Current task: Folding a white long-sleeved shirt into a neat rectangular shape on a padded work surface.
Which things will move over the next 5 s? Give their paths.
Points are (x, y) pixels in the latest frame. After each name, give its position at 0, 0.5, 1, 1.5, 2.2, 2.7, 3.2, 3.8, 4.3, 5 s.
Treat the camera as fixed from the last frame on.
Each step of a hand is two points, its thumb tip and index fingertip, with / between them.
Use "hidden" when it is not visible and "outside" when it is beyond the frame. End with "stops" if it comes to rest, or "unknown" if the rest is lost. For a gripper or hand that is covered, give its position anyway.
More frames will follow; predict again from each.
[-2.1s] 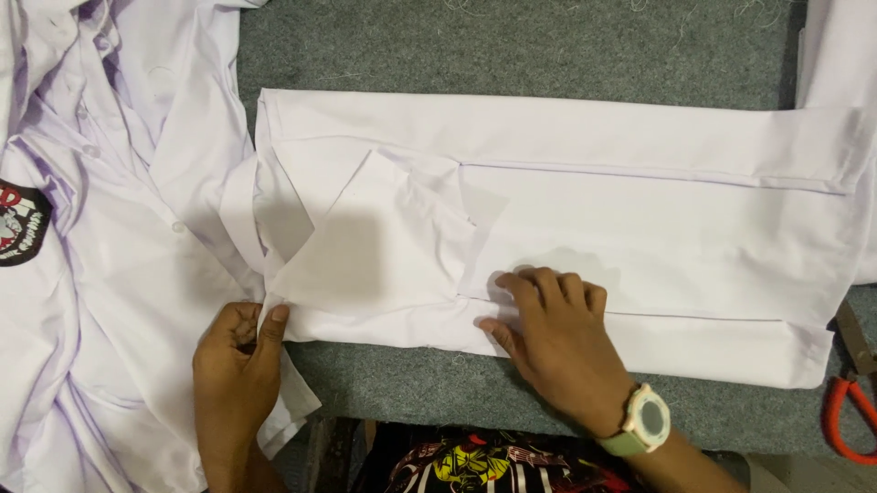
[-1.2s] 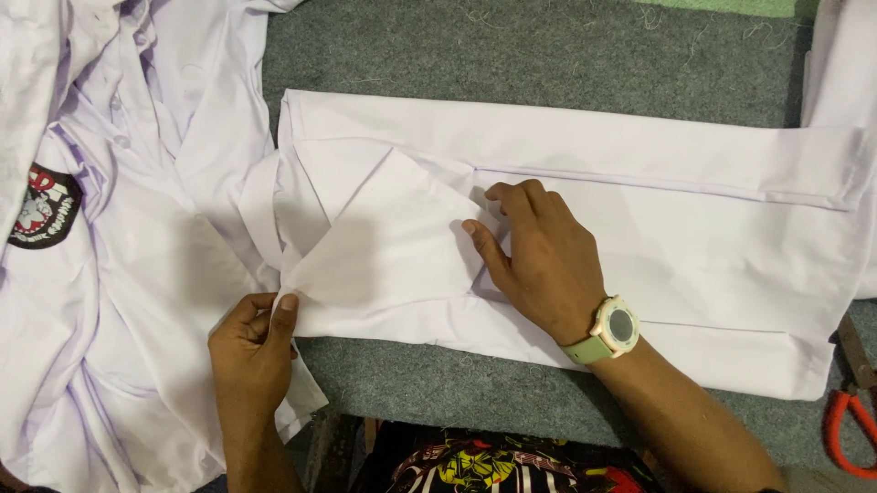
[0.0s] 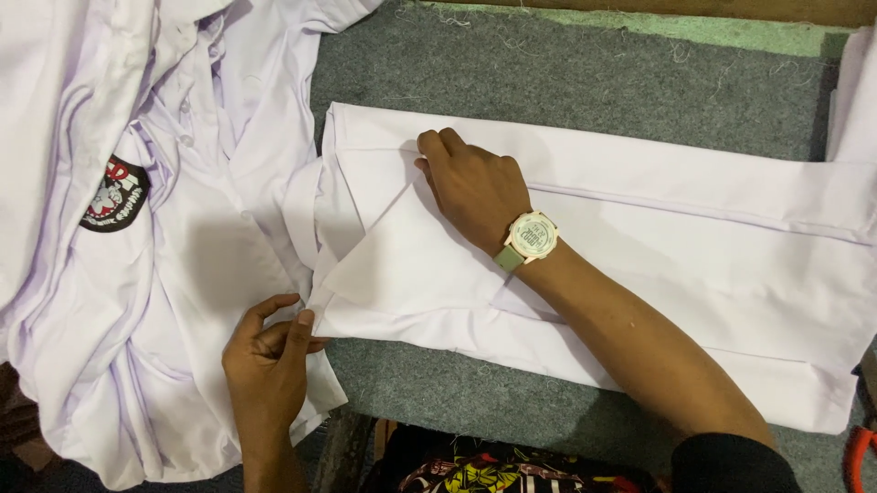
white shirt: (596, 263) (596, 268) (595, 259) (593, 257) (595, 255) (592, 257) (600, 248) (585, 246) (583, 243) (558, 252)
left hand: (309, 313)/(299, 300) (332, 275)/(320, 278) (315, 268)/(312, 268) (299, 267)/(304, 273) (321, 278)/(303, 322) (401, 280)/(380, 251) (464, 248)/(436, 190) (459, 243)/(432, 191) (523, 287)/(496, 226) (555, 293)/(548, 234)
right hand: (425, 158)/(437, 153) (333, 145)/(330, 156) (310, 130)/(318, 146) (310, 135)/(324, 142) (310, 151)/(333, 146) (481, 195)/(485, 170) (618, 336)/(656, 359) (797, 339)/(826, 391) (710, 332)/(742, 314) (663, 351)/(711, 280)

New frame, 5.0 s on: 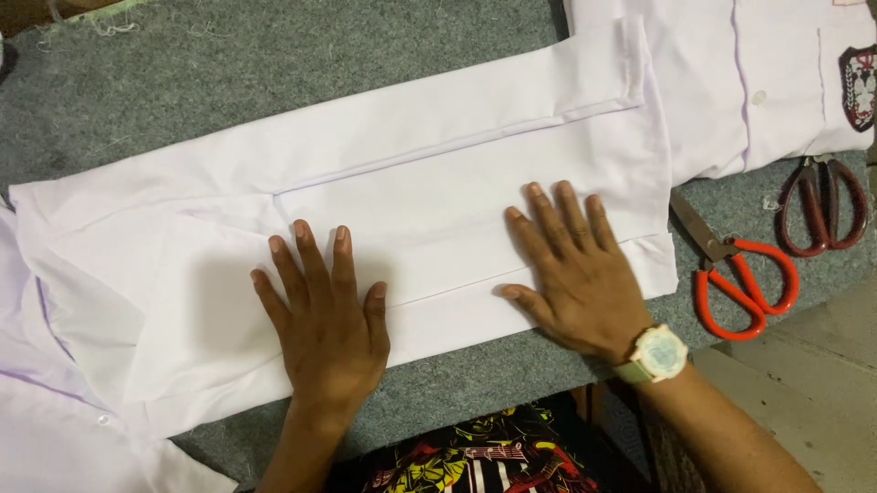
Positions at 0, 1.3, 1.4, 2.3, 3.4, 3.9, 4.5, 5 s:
white shirt: (363, 230) (363, 230) (363, 230) (363, 230) (363, 230) (363, 230) (409, 225) (373, 223)
left hand: (378, 285)/(340, 231) (276, 279)/(242, 225) (286, 266)/(244, 213) (344, 251)/(282, 191) (258, 266)/(191, 208) (42, 430)/outside (60, 360)/outside outside
right hand: (498, 294)/(510, 207) (459, 285)/(470, 204) (435, 287)/(446, 208) (462, 283)/(472, 203) (510, 278)/(534, 205) (634, 262)/(664, 195) (322, 122)/(312, 84) (457, 93)/(471, 89)

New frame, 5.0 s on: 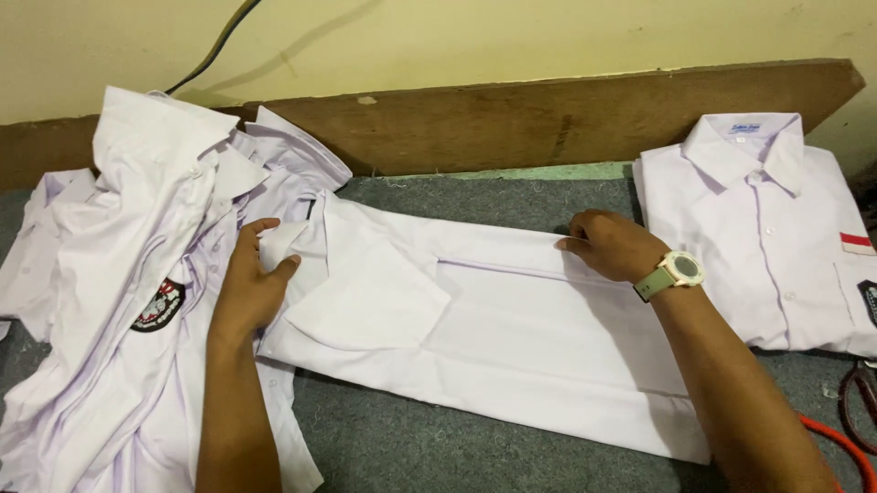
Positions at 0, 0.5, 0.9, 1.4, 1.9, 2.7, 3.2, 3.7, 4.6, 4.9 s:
white shirt: (486, 315) (487, 292) (486, 288) (486, 292) (482, 313) (461, 305) (450, 299) stops
left hand: (292, 256)/(275, 222) (330, 205)/(316, 169) (603, 446)/(648, 434) (642, 457)/(676, 460) outside (520, 473)/(533, 438) (483, 420)/(485, 390) (488, 420)/(489, 397) (553, 356)/(545, 324) (550, 357)/(544, 325)
right hand: (566, 243)/(575, 245) (604, 241)/(618, 242) (638, 251)/(664, 253) (671, 263)/(677, 261) (703, 350)/(704, 344) (667, 303)/(646, 289) (620, 292)/(617, 279) (599, 286)/(593, 268) (612, 378)/(642, 347) (601, 390)/(636, 357)

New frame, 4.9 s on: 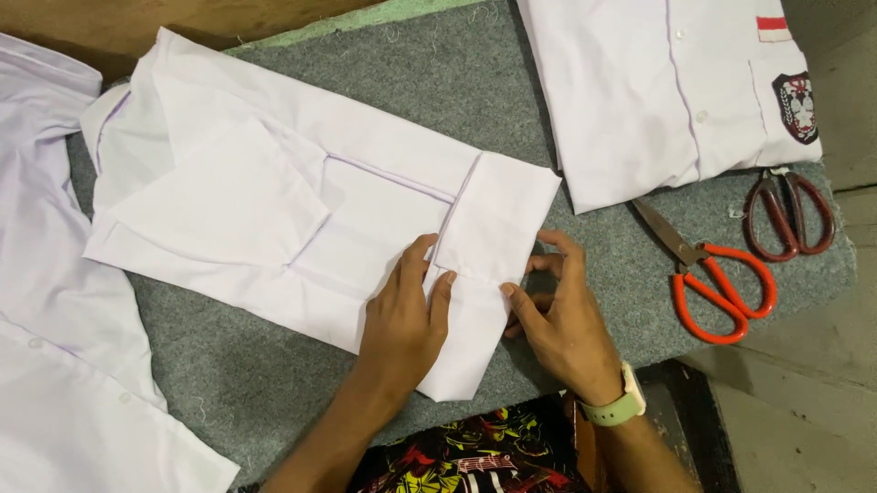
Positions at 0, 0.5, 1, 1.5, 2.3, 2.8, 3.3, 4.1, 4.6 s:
white shirt: (326, 219) (330, 225) (321, 221) (316, 215) (328, 217) (324, 231) (320, 239) (323, 218) (325, 214)
left hand: (448, 273)/(434, 234) (455, 280)/(423, 232) (508, 164)/(513, 140) (500, 151)/(492, 154) (470, 395)/(489, 366) (459, 407)/(484, 379) (446, 328)/(423, 287) (443, 265)/(433, 266) (433, 317)/(401, 289)
right hand: (512, 289)/(545, 238) (551, 203)/(569, 170) (552, 175)/(542, 189) (550, 171)/(563, 168) (522, 249)/(550, 215) (526, 249)/(552, 219) (473, 289)/(471, 265) (477, 280)/(474, 262) (488, 247)/(489, 212)

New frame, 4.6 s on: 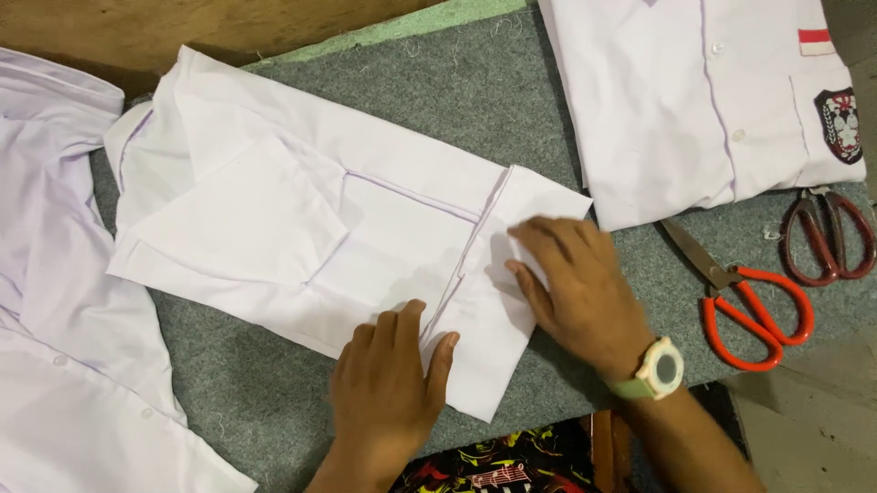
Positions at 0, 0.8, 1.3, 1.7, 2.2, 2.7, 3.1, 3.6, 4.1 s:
left hand: (452, 339)/(419, 308) (466, 220)/(480, 199) (469, 205)/(473, 208) (456, 172)/(443, 115) (553, 398)/(544, 310) (510, 438)/(501, 365) (508, 425)/(501, 364) (537, 448)/(524, 363) (467, 193)/(472, 172)
right hand: (509, 268)/(511, 232) (493, 222)/(486, 181) (494, 222)/(487, 179) (490, 223)/(484, 181) (491, 228)/(486, 171) (544, 208)/(559, 184) (556, 204)/(576, 178) (528, 199)/(534, 175) (516, 206)/(509, 187)

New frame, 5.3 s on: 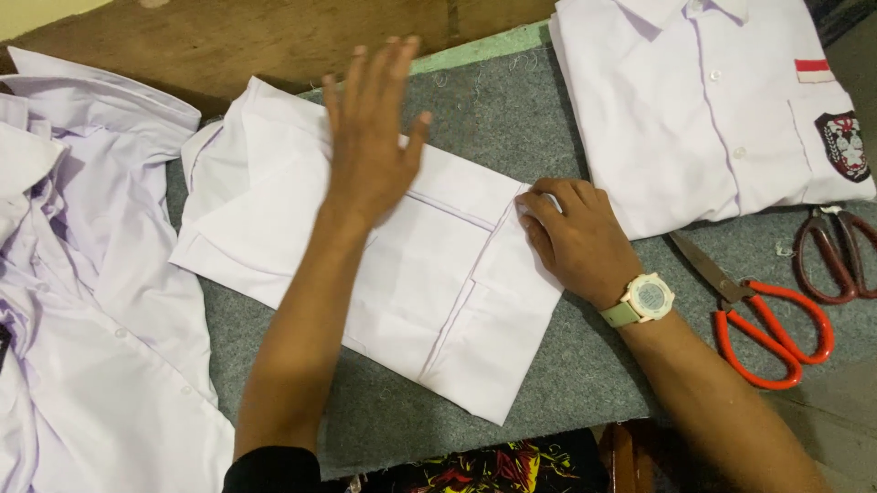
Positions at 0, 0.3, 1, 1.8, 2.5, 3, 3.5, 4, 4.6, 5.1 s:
white shirt: (377, 249) (374, 251) (382, 253) (383, 246) (381, 249) (389, 246) (385, 248) (474, 312) (389, 303) (357, 271)
left hand: (420, 110)/(412, 47) (259, 82)/(264, 73) (258, 98)/(249, 105) (243, 70)/(236, 71) (475, 335)/(480, 303) (503, 418)/(522, 401) (494, 406)/(501, 403) outside/(589, 484) (366, 419)/(359, 402) (234, 315)/(232, 307)
right hand: (526, 215)/(523, 202) (522, 198)/(515, 174) (487, 172)/(496, 169) (486, 178)/(498, 173) (515, 169)/(535, 167) (562, 200)/(569, 181) (564, 215)/(577, 192) (687, 269)/(675, 275) (511, 157)/(510, 168) (357, 128)/(364, 127)

